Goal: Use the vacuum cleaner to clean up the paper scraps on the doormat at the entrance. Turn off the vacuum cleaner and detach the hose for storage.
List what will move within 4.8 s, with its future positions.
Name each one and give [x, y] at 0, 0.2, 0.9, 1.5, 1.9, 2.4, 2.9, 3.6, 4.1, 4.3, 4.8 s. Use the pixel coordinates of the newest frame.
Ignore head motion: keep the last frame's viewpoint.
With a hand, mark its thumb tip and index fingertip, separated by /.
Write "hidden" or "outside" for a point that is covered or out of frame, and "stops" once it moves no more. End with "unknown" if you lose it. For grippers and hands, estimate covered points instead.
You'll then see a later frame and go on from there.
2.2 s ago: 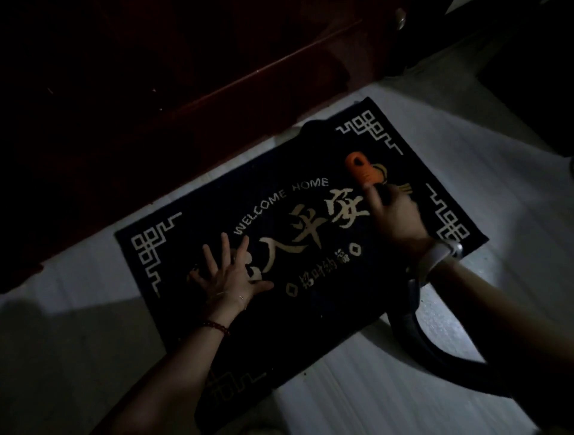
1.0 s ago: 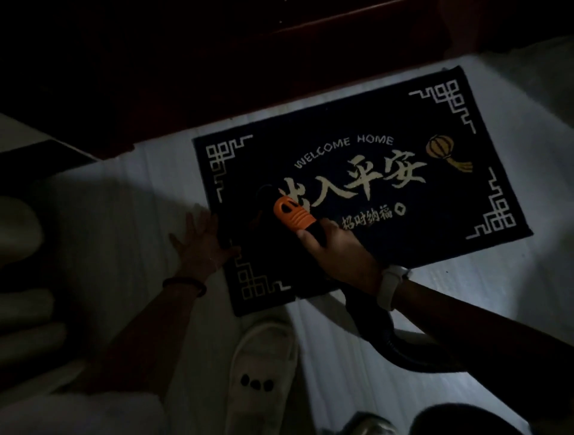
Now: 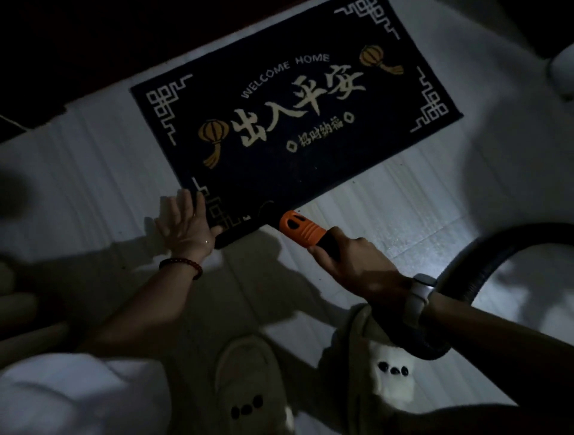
black welcome doormat: [296, 112] [295, 112] [291, 116] [286, 116] [276, 122] [281, 110] [281, 104] stops
black vacuum hose with orange-collared nozzle: [395, 318] [427, 331] [421, 312] [461, 251] [418, 244] [435, 228] hidden hidden hidden hidden hidden
left hand: [218, 225]/[195, 191] [220, 224]/[197, 193] [260, 212]/[236, 190] [269, 205]/[252, 182] [294, 202]/[268, 170] [275, 185]/[255, 165] unknown
right hand: [308, 246]/[323, 243] [352, 249]/[364, 247] [382, 216]/[394, 222] [471, 153]/[460, 179] [426, 155]/[430, 173] [407, 113]/[407, 134] unknown

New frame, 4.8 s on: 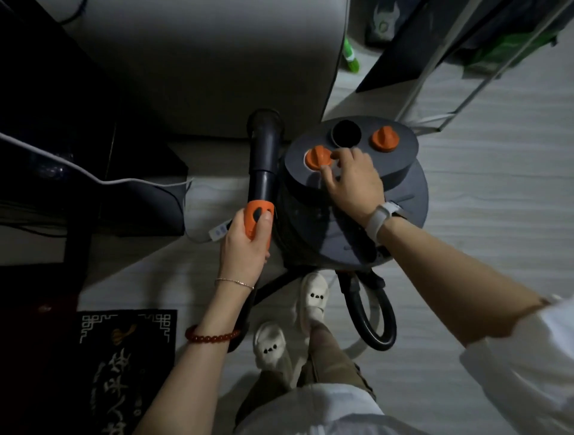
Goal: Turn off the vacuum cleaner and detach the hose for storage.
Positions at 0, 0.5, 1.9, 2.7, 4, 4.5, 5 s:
black vacuum hose with orange-collared nozzle: [242, 309] [277, 258] [262, 227] [316, 243] [404, 168] [472, 118] [489, 164]
left hand: [264, 210]/[263, 215] [288, 174]/[285, 179] [268, 238]/[251, 230] [298, 266]/[287, 223] [337, 162]/[313, 129] [329, 105]/[329, 58] [409, 100]/[426, 72]
right hand: [324, 164]/[337, 156] [322, 156]/[324, 148] [333, 207]/[340, 182] [333, 254]/[348, 222] [434, 194]/[430, 194] [488, 146]/[478, 140] [478, 181]/[499, 162]

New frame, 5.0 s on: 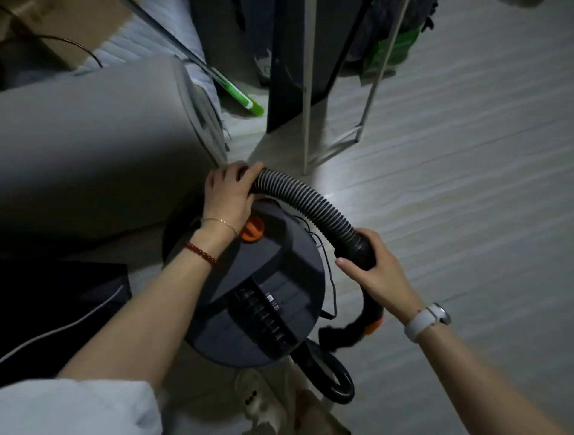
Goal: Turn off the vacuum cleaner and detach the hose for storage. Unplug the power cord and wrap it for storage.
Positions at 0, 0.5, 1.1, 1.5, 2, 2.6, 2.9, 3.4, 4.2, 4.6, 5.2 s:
black vacuum hose with orange-collared nozzle: [341, 233] [385, 243] [343, 285] [363, 310] [427, 309] [313, 325] [303, 319] [317, 311] [319, 297] [205, 301] [205, 301]
gray canister vacuum cleaner with orange knobs: [251, 283] [247, 281] [244, 287] [249, 296] [248, 294] [242, 276] [240, 282] stops
black power cord with plug: [181, 310] [181, 310] [181, 310] [181, 310] [181, 310] [181, 310] [181, 310] [181, 310] [181, 310] [181, 310] [187, 283]
left hand: [252, 190]/[257, 159] [302, 223]/[297, 191] [267, 349]/[263, 319] [264, 378]/[251, 341] [264, 372]/[248, 334] [261, 348]/[243, 310] [245, 363]/[247, 348] [289, 385]/[281, 363] [266, 401]/[260, 367] outside/[110, 431] [162, 341]/[156, 328]
right hand: [332, 259]/[346, 232] [382, 252]/[395, 254] [325, 324]/[335, 326] [339, 354]/[348, 361] [421, 364]/[419, 370] [299, 378]/[311, 374] [276, 374]/[296, 366] [300, 367]/[309, 342] [296, 391]/[293, 352] outside/[163, 408] [183, 330]/[180, 322]

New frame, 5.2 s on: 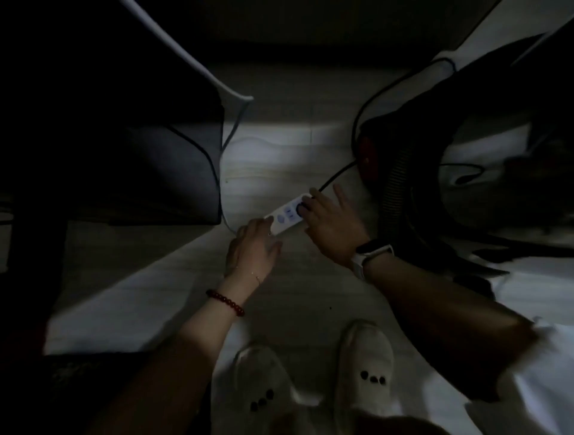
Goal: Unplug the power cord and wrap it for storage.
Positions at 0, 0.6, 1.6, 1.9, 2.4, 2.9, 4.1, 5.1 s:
black power cord with plug: [353, 152] [358, 193] [360, 137] [423, 135] hidden hidden hidden hidden
white power strip: [289, 213] [300, 220] [302, 212] [303, 214] stops
left hand: [278, 238]/[269, 213] [287, 240]/[285, 215] [303, 194]/[317, 205] [377, 133]/[403, 128] unknown
right hand: [320, 235]/[314, 220] [310, 250]/[314, 237] [378, 150]/[366, 161] outside unknown

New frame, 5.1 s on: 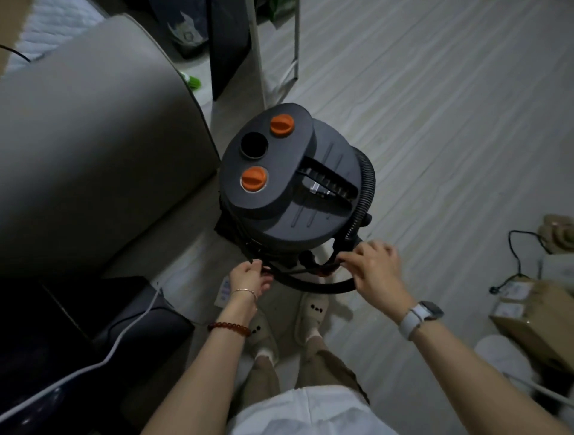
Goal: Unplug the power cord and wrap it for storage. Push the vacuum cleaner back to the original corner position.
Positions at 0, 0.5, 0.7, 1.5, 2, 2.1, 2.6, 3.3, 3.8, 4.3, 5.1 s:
gray canister vacuum cleaner with orange knobs: [289, 179] [289, 179] [289, 179] [289, 179] [289, 179] [289, 179] [290, 177] [323, 158] [417, 139] [462, 127] [523, 68]
black power cord with plug: [300, 271] [332, 202] [345, 220] [343, 224] [344, 223] [342, 224] hidden hidden hidden hidden hidden
left hand: [257, 262]/[264, 264] [313, 218]/[298, 209] [315, 235]/[317, 228] [315, 244]/[319, 237] [320, 214]/[318, 191] [309, 205]/[299, 175] [295, 200]/[285, 171] [333, 184]/[323, 151] [409, 163]/[423, 126] [441, 121]/[479, 102] [504, 52]/[546, 38]
right hand: [347, 262]/[339, 258] [364, 194]/[357, 187] [365, 203]/[362, 204] [361, 219]/[363, 194] [366, 204]/[366, 193] [357, 195]/[361, 182] [332, 205]/[339, 172] [368, 183]/[375, 167] [444, 174]/[467, 161] [471, 161]/[491, 163] [524, 88]/[535, 100]

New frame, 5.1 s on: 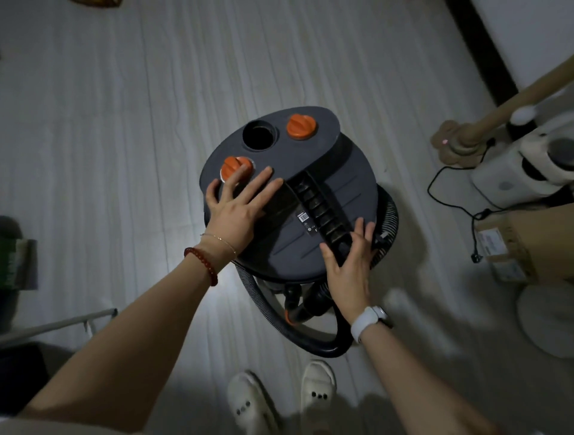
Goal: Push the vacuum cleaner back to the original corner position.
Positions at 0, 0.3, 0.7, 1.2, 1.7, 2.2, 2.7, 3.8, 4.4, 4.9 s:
gray canister vacuum cleaner with orange knobs: [289, 193] [260, 122] [220, 20] outside outside outside outside outside outside outside
left hand: [251, 212]/[273, 175] [229, 144]/[250, 104] [194, 62]/[216, 17] outside outside outside outside outside outside outside
right hand: [320, 245]/[343, 228] [285, 178]/[308, 169] [235, 44]/[263, 59] outside outside outside outside outside outside outside

